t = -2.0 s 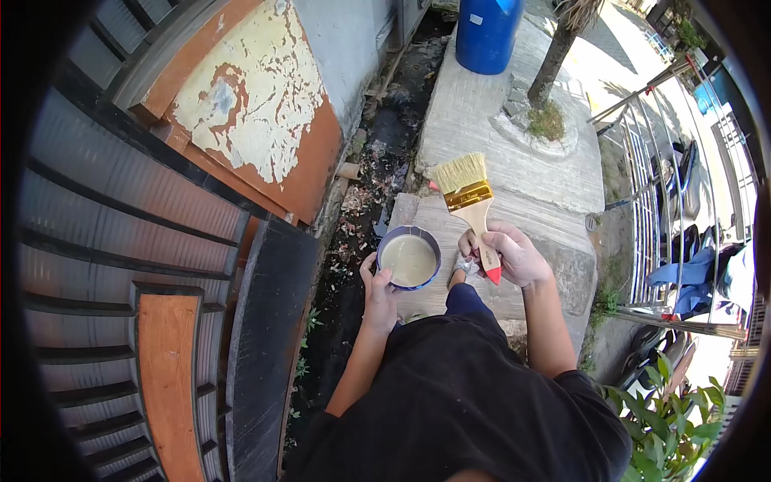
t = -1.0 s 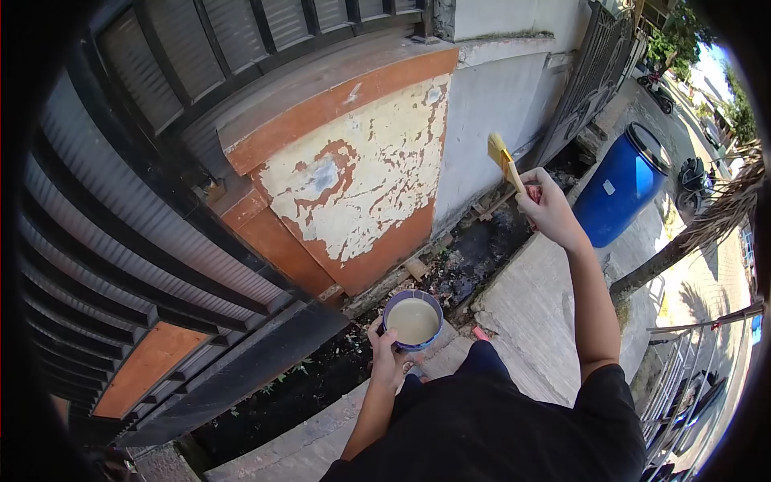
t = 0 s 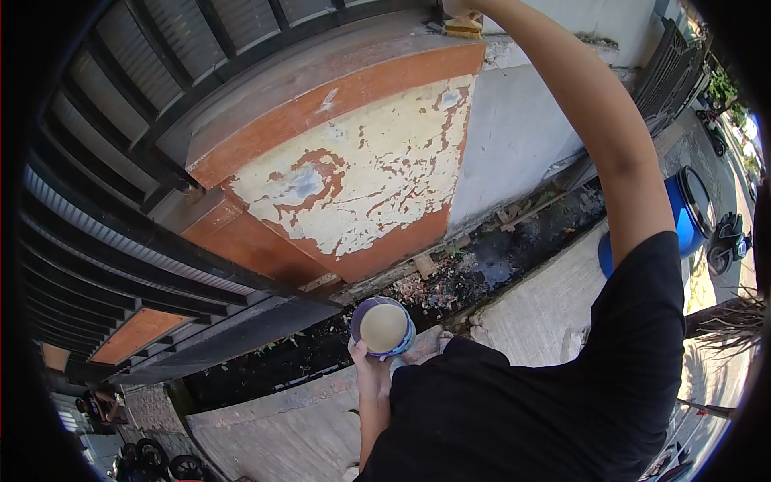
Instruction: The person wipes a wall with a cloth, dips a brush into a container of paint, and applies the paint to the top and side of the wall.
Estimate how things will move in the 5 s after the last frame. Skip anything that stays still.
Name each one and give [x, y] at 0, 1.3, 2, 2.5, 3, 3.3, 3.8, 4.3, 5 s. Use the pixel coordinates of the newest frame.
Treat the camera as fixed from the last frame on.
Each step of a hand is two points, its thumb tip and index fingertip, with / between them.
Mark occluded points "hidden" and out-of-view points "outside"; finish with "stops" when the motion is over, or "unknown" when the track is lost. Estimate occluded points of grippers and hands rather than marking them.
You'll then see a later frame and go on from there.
wooden paintbrush with red tip: [464, 23] [401, 11] [398, 37] [371, 36] [297, 54] [236, 105] [213, 116] [176, 151] [244, 107]
blue paint container: [383, 329] [367, 339] [361, 354] [359, 354] [347, 354] [343, 348] [344, 353] [337, 357] [337, 353]
left hand: [357, 342]/[368, 321] [342, 354]/[351, 333] [336, 369]/[344, 347] [332, 370]/[342, 348] [322, 372]/[331, 350] [323, 366]/[326, 349] [326, 372]/[326, 357] [319, 376]/[320, 362] [314, 371]/[327, 347]
right hand: [459, 17]/[462, 13] [399, 14]/outside [414, 18]/[420, 21] [356, 15]/[366, 9] [302, 32]/[306, 37] [239, 92]/[254, 87] [197, 110]/[204, 102] [191, 143]/[191, 133] [359, 53]/[367, 43]

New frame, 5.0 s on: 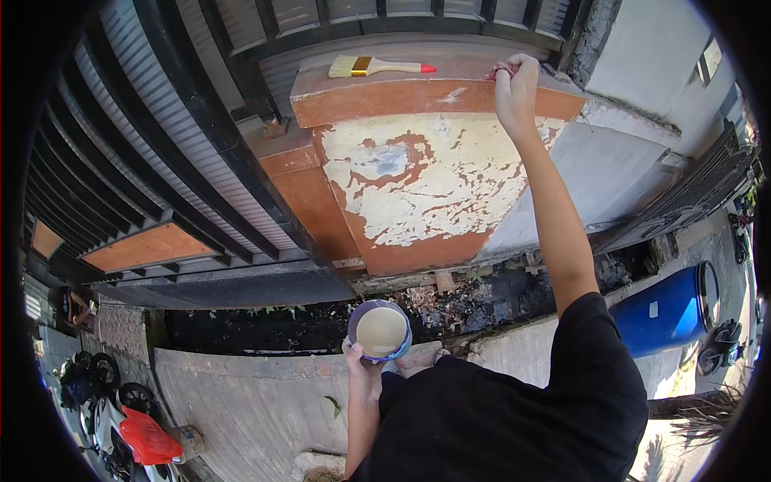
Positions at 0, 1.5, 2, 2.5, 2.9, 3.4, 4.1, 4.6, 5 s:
blue paint container: [379, 331] [420, 317] [398, 303] [351, 309] [342, 303] [410, 221] [514, 39] [496, 43] [496, 44]
red and white cloth: [502, 71] [541, 104] [470, 91] [304, 119] [365, 110] [459, 219] [558, 44] [536, 49] [534, 57]
left hand: [356, 343]/[367, 323] [389, 327]/[395, 307] [369, 311]/[382, 296] [325, 317]/[336, 308] [313, 306]/[330, 298] [378, 200]/[394, 207] [538, 71]/[492, 38] [510, 95]/[470, 48] [510, 96]/[462, 49]
right hand: [499, 68]/[508, 63] [538, 108]/[544, 103] [465, 101]/[471, 95] [323, 124]/[319, 114] [369, 121]/[369, 108] [421, 271]/[461, 201] [507, 52]/[541, 31] [487, 59]/[529, 46] [485, 65]/[527, 53]

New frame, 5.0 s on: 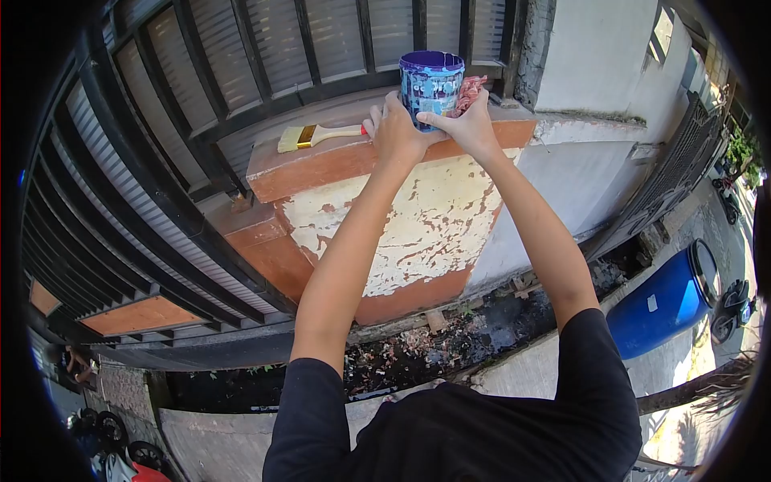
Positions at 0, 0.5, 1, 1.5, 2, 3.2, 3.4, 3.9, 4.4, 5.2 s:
wooden paintbrush with red tip: [317, 135] [317, 135] [317, 135] [317, 135] [317, 135] [317, 135] [317, 135] [317, 135] [336, 152] [493, 177]
red and white cloth: [471, 93] [482, 103] [387, 152] [259, 192] [277, 197] [319, 179] [259, 143] [266, 152] stops
left hand: [451, 141]/[398, 102] [282, 150]/[337, 123] [270, 197]/[246, 192] [229, 216]/[256, 195] [232, 207]/[256, 192] [241, 182]/[248, 182] [241, 181]/[248, 182] [257, 174]/[246, 158] [252, 154]/[251, 174] [246, 158]/[252, 162]
right hand: [420, 115]/[465, 90] [463, 96]/[474, 99] [389, 162]/[388, 148] [271, 200]/[257, 188] [289, 207]/[279, 195] [336, 189]/[328, 180] [279, 138]/[272, 131] [290, 145]/[297, 116] [352, 173]/[346, 157] [482, 190]/[475, 185]

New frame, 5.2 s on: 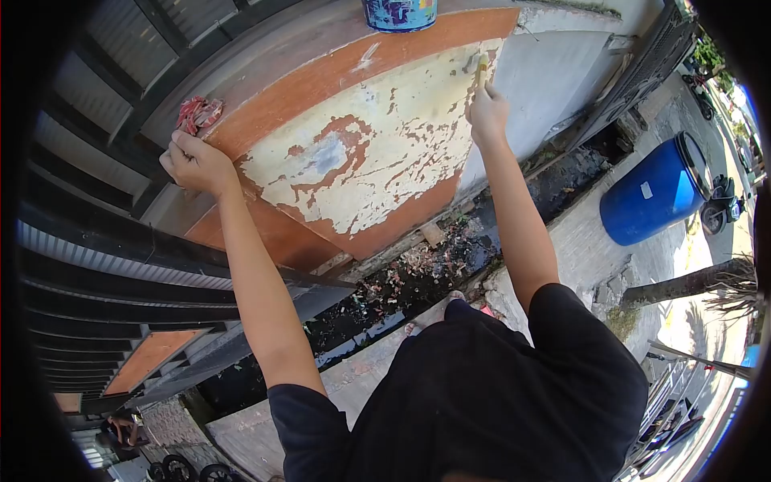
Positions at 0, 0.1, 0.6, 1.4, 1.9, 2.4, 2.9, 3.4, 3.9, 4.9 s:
wooden paintbrush with red tip: [482, 71] [458, 67] [274, 216] [327, 231] [380, 240] [342, 247] [334, 215] [417, 147] [454, 151] [475, 152]
left hand: [177, 133]/[186, 134] [177, 133]/[187, 135] [178, 132]/[187, 134] [178, 132]/[188, 134] [179, 131]/[189, 133] [178, 132]/[187, 133] [180, 132]/[189, 134] [178, 131]/[186, 135] [187, 110]/[170, 114] [315, 15]/[284, 19]
right hand: [473, 87]/[462, 83] [449, 82]/[442, 76] [281, 236]/[274, 211] [337, 242]/[333, 224] [377, 250]/[378, 237] [347, 258]/[347, 251] [345, 226]/[344, 210] [421, 164]/[421, 151] [458, 163]/[454, 156] [474, 162]/[475, 158]

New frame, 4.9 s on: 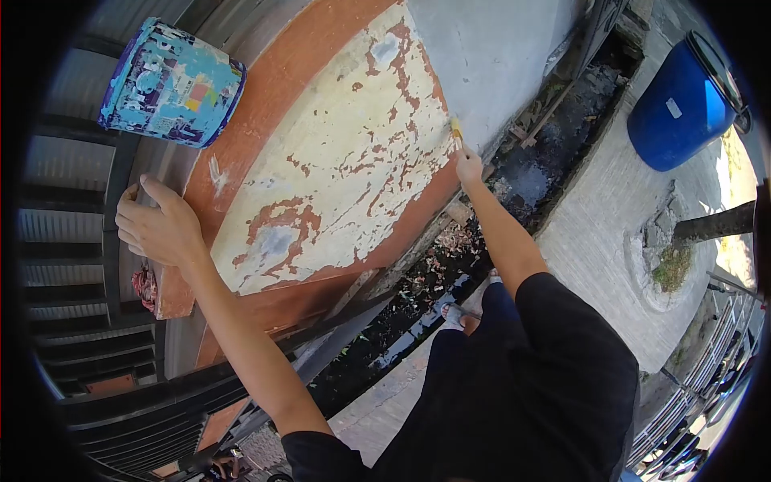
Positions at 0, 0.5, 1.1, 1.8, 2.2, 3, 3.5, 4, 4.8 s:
wooden paintbrush with red tip: [457, 135] [411, 217] [353, 271] [311, 216] [261, 287] [432, 30] [274, 220] [214, 253] [304, 179]
left hand: [148, 172]/[135, 187] [148, 174]/[128, 187] [149, 176]/[127, 185] [139, 188]/[133, 199] [151, 184]/[134, 194] [134, 211]/[120, 222] [175, 321]/[162, 334] [186, 356]/[180, 328] [220, 356]/[221, 311]
right hand: [458, 149]/[460, 142] [401, 235]/[402, 228] [364, 278]/[363, 277] [323, 244]/[321, 218] [283, 300]/[270, 280] [431, 52]/[432, 43] [299, 253]/[295, 221] [232, 297]/[221, 260] [299, 209]/[294, 179]

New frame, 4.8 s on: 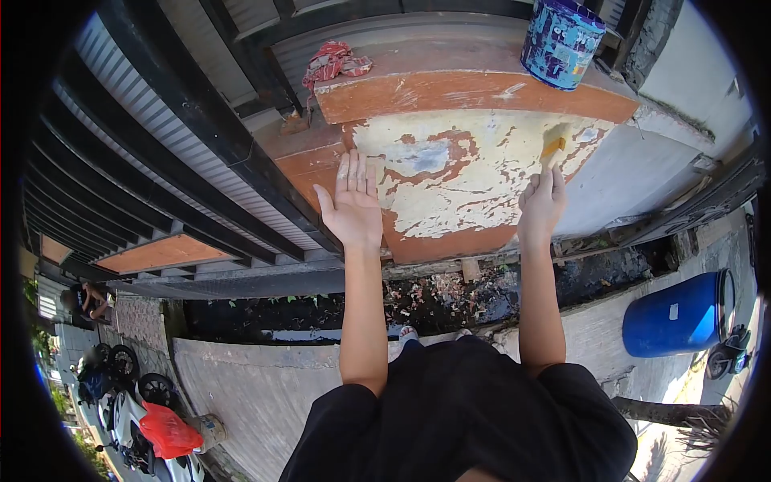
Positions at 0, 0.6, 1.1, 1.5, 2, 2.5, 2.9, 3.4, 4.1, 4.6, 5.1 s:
wooden paintbrush with red tip: [551, 152] [510, 146] [427, 123] [443, 177] [440, 164] [572, 158] [551, 168] [576, 182] [595, 159] [384, 171] [396, 200]
left hand: [311, 183]/[348, 154] [351, 143]/[302, 153] [391, 194]/[375, 189] [372, 198]/[358, 196] [377, 246]/[366, 236] [392, 230]/[382, 219] [461, 95]/[456, 78] [494, 29]/[475, 13] [475, 18]/[464, 16] [380, 23]/[359, 21] [387, 28]/[362, 21]
right hand: [536, 160]/[534, 144] [505, 173]/[517, 149] [441, 157]/[434, 122] [456, 204]/[451, 175] [453, 189]/[457, 159] [560, 171]/[563, 173] [542, 188]/[541, 184] [576, 197]/[575, 193] [582, 173]/[584, 168] [383, 207]/[392, 175] [402, 230]/[404, 201]

